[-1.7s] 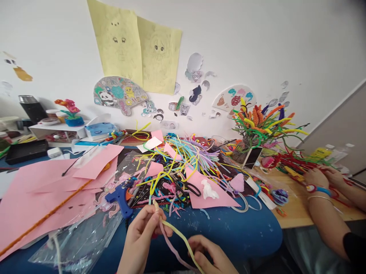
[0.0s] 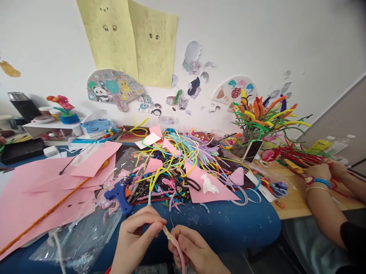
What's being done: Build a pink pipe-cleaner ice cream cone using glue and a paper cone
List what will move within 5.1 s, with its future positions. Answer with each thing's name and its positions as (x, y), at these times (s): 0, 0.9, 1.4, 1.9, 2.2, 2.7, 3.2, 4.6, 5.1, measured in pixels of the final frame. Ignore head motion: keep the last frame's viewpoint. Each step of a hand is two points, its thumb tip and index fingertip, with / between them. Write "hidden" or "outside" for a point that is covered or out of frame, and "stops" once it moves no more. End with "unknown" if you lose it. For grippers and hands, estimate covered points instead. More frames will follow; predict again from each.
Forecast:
pink and yellow twisted pipe cleaners: (174, 243) (178, 243) (182, 268) (178, 242) (182, 224) (179, 239) (177, 224) (175, 241) (178, 234)
left hand: (162, 219)/(166, 225) (168, 233)/(179, 239) outside (172, 224)/(173, 234) (172, 208)/(174, 212) (176, 231)/(178, 239) (172, 213)/(171, 221) (171, 221)/(175, 225) (172, 211)/(175, 213)
right hand: (179, 233)/(172, 248) (179, 251)/(182, 249) (174, 270)/(177, 273) (171, 244)/(173, 246) (183, 225)/(178, 232) (177, 242)/(179, 250) (181, 229)/(173, 227) (172, 236)/(171, 241) (173, 232)/(175, 239)

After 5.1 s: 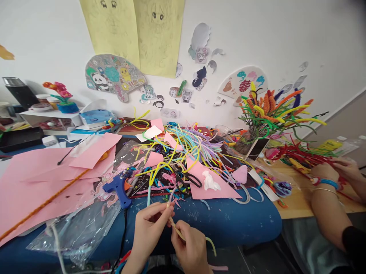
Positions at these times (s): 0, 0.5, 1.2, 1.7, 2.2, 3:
pink and yellow twisted pipe cleaners: (177, 231) (175, 244) (174, 233) (179, 223) (177, 231) (177, 228)
left hand: (172, 207)/(175, 209) (168, 225)/(169, 229) (170, 210)/(172, 209) (176, 213)/(176, 220) (176, 224)/(181, 219) (178, 222)/(177, 229)
right hand: (173, 228)/(174, 235) (170, 243)/(172, 245) (170, 231)/(174, 240) (178, 222)/(177, 227) (174, 230)/(173, 238) (172, 228)/(177, 237)

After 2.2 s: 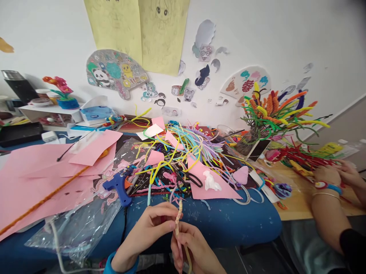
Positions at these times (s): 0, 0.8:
left hand: (177, 225)/(182, 219) (178, 222)/(177, 229)

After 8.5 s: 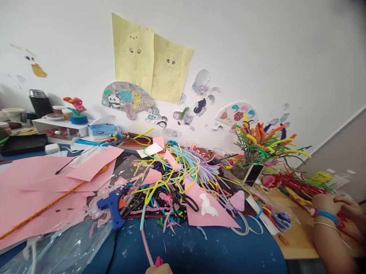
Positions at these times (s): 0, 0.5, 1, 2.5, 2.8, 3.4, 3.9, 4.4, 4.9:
pink and yellow twisted pipe cleaners: hidden hidden outside (159, 265) (169, 272) outside outside outside (178, 273)

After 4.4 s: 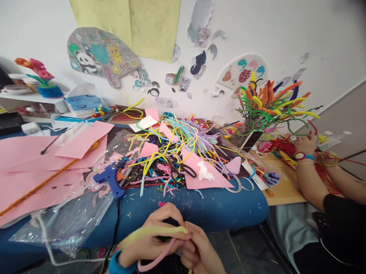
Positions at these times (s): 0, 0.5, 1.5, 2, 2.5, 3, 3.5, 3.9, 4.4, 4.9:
pink and yellow twisted pipe cleaners: (180, 232) (177, 227) (182, 244) (189, 212) (180, 203) (182, 218) (188, 230) (182, 240) (183, 235) (179, 242)
pink coiled pipe-cleaner cone: (234, 166) (234, 166) (234, 166) (234, 166) (239, 163) (189, 191) stops
left hand: (183, 242)/(190, 241) (176, 229)/(185, 222) (184, 239)/(184, 253) (188, 209)/(184, 224) (182, 198)/(177, 212) (184, 215)/(176, 227) (185, 227)/(184, 228) (184, 242)/(191, 241) (188, 229)/(181, 245) (182, 245)/(186, 250)
right hand: (187, 224)/(188, 239) (184, 222)/(181, 236) (193, 247)/(181, 239) (226, 204)/(219, 203) (237, 160)/(246, 155) (191, 198)/(186, 183) (209, 221)/(200, 213) (186, 247)/(188, 267) (200, 242)/(187, 234) (180, 248)/(182, 261)

